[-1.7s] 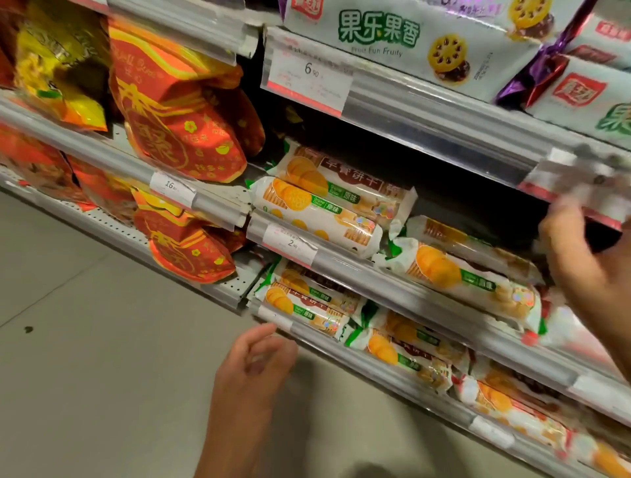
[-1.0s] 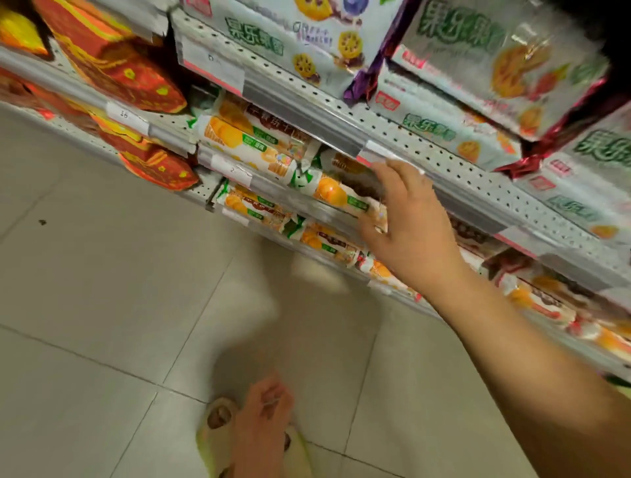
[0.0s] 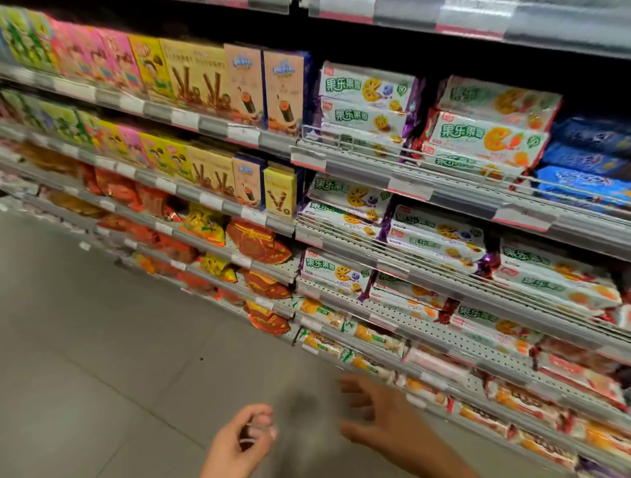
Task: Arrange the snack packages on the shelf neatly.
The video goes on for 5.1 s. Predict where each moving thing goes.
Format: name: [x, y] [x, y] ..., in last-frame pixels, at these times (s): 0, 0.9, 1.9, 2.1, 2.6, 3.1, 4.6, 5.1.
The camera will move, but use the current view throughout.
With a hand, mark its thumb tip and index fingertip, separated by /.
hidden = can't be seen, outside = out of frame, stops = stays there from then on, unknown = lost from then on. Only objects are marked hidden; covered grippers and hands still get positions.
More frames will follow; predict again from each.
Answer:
pale yellow wafer roll box: [280, 191] [280, 191] [280, 191] [278, 195] [274, 194] [271, 196] [206, 20] [232, 27]
left hand: [269, 444]/[275, 425] [193, 313]/[193, 287] [216, 153]/[224, 141] [208, 152]/[218, 139] [212, 166]/[221, 134] [217, 170]/[224, 140] outside outside
right hand: [337, 425]/[332, 375] [266, 298]/[261, 275] [279, 211]/[291, 182] [279, 209]/[293, 191] [272, 213]/[279, 195] [272, 207]/[278, 186] outside outside

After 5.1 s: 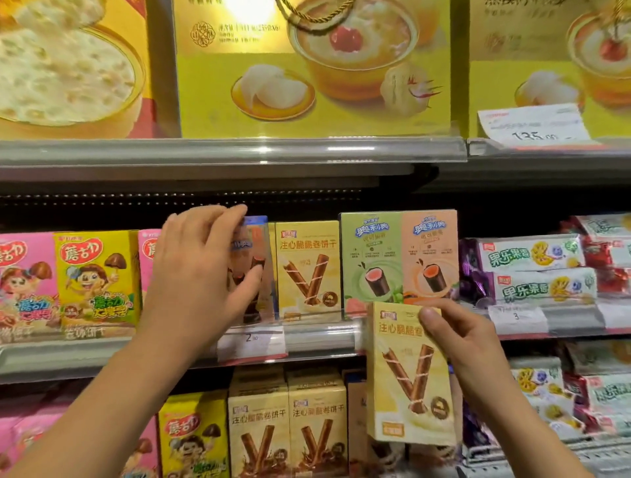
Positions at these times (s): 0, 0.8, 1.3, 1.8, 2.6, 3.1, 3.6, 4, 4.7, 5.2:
pale yellow wafer roll box: [412, 375] [381, 350] [246, 257] [245, 272] stops
peach and blue Oreo roll box: [250, 271] [208, 373] [202, 423] [204, 428] [234, 425] [321, 378] [319, 379] [322, 378] [370, 408] outside
pink mushroom biscuit box: [149, 261] [149, 261] [149, 261] [149, 261] [149, 261] [188, 277] [177, 278] [176, 277] [177, 292] [177, 292]
left hand: [255, 264]/[237, 210] [174, 424]/[176, 375] [192, 405]/[192, 380] [191, 411]/[185, 397] [229, 419]/[231, 382] [183, 256]/[183, 222] [180, 246]/[181, 227] [178, 243]/[187, 226] [232, 427]/[240, 397] outside
right hand: [426, 313]/[413, 310] [391, 283]/[381, 270] [241, 205]/[251, 181] [239, 238]/[248, 219] [243, 450]/[237, 372] [329, 383]/[324, 355] [333, 383]/[325, 354] [333, 381]/[325, 351] [377, 434]/[373, 382] outside

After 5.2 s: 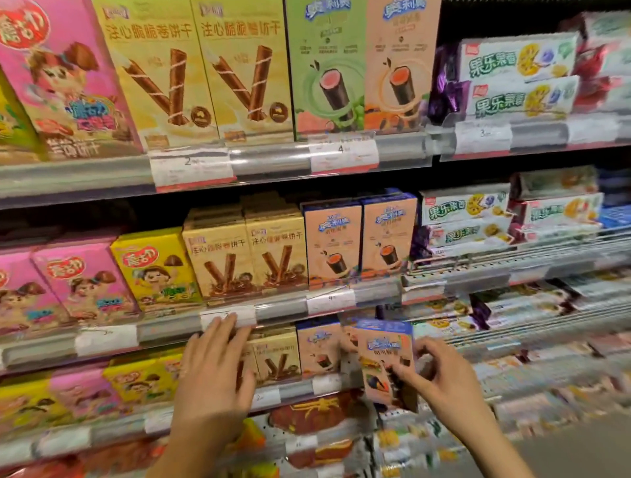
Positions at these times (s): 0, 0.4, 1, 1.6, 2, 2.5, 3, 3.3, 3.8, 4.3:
peach and blue Oreo roll box: [386, 363] [396, 355] [364, 342] [361, 339] [362, 335] [371, 332] stops
left hand: [248, 369]/[244, 330] [250, 371]/[245, 322] [255, 373]/[246, 322] [259, 376]/[244, 321] [256, 376]/[245, 322] [242, 380]/[234, 329] [106, 396]/[77, 356] [101, 398]/[79, 349] [100, 404]/[81, 351] [23, 406]/[9, 362]
right hand: [394, 365]/[405, 357] [402, 365]/[402, 343] [376, 350]/[373, 328] [374, 343]/[377, 325] [364, 355]/[359, 336] [304, 362]/[297, 313] [284, 363]/[294, 312] [280, 365]/[292, 311] [221, 374]/[224, 321] [220, 377]/[226, 322]

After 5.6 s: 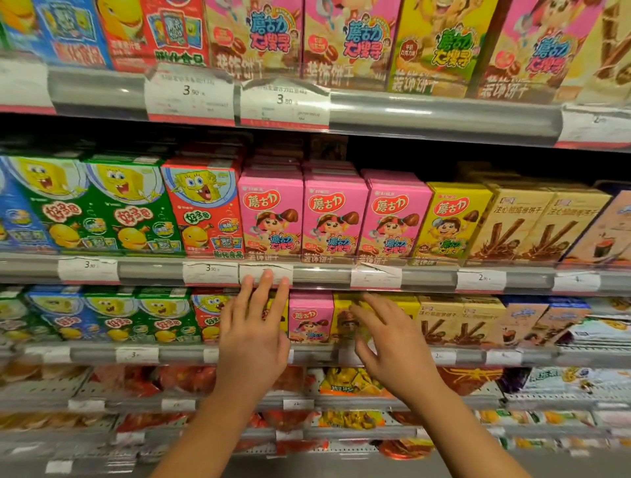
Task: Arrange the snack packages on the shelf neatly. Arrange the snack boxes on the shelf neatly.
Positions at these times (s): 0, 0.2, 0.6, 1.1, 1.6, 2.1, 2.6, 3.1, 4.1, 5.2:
pink mushroom biscuit box: [532, 47] [532, 47] [532, 47] [532, 47] [532, 47] [532, 47] [532, 47] [534, 22] [506, 270] [365, 287]
yellow mushroom biscuit box: [280, 315] [280, 315] [280, 315] [279, 322] [285, 330] [316, 233] [302, 233] [293, 241] [354, 283] [499, 274]
left hand: [279, 331]/[280, 281] [283, 332]/[282, 280] [272, 356]/[273, 311] [266, 357]/[270, 316] [291, 323]/[282, 292] [329, 216]/[301, 184] [318, 220]/[295, 195] [308, 222]/[288, 198] [356, 241]/[340, 215] [404, 271]/[375, 229]
right hand: [359, 337]/[355, 307] [373, 319]/[373, 281] [376, 328]/[375, 283] [375, 332]/[372, 291] [375, 329]/[371, 291] [461, 209]/[446, 181] outside outside [566, 249]/[554, 193] [496, 241]/[498, 214]

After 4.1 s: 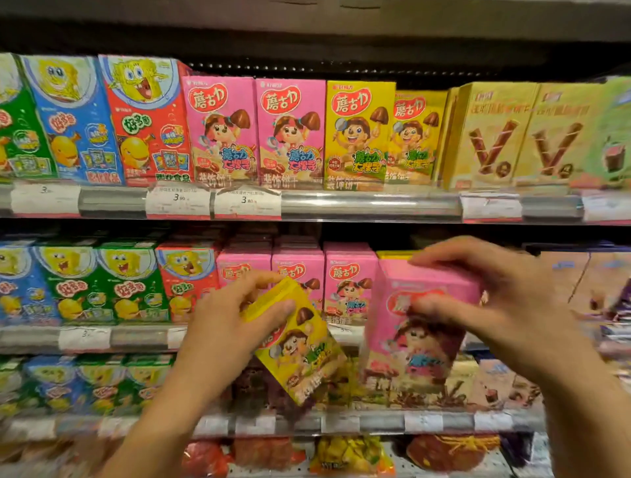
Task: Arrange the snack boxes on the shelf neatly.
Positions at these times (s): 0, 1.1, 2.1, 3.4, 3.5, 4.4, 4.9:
pink mushroom biscuit box: [419, 325] [319, 344] [291, 281] [290, 283] [290, 282] [278, 388] [239, 432]
yellow mushroom biscuit box: [296, 341] [417, 332] [445, 132] [416, 148] [414, 148] [427, 154] [427, 154]
left hand: [292, 305]/[285, 284] [336, 329]/[315, 294] [300, 268]/[282, 247] [305, 266]/[284, 246] [305, 266]/[284, 247] [289, 390]/[281, 357] [246, 422]/[232, 388]
right hand: [418, 307]/[415, 266] [410, 301]/[411, 279] [478, 117]/[472, 65] [444, 87]/[447, 83] [445, 84]/[444, 83] [343, 365]/[333, 336] [335, 388]/[326, 343]

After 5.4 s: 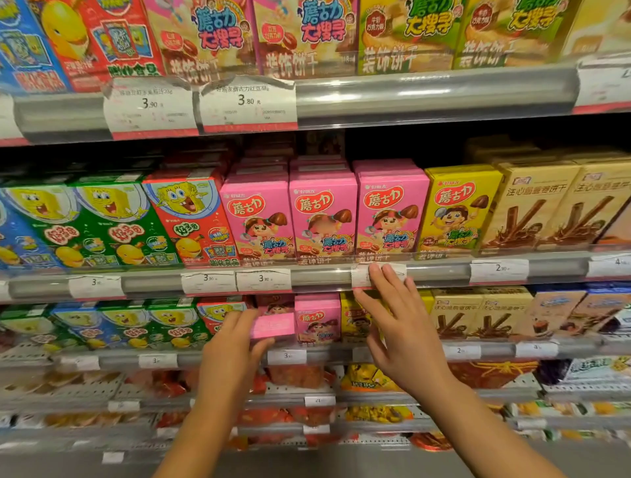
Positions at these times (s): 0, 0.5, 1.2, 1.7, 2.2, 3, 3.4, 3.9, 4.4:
pink mushroom biscuit box: [273, 330] [278, 321] [284, 320] [286, 318] [272, 318] stops
left hand: [271, 338]/[262, 313] [271, 318]/[261, 298] [258, 321]/[274, 291] [291, 326]/[281, 300] [238, 355]/[226, 326] [109, 325]/[86, 287] [110, 330]/[87, 288] [61, 365]/[48, 330] [40, 348]/[25, 312]
right hand: [370, 329]/[356, 289] [371, 327]/[357, 289] [372, 330]/[357, 290] [372, 331]/[358, 290] [374, 336]/[361, 291] [343, 325]/[356, 291] [237, 331]/[241, 292] [203, 333]/[216, 291] [206, 326]/[206, 287]

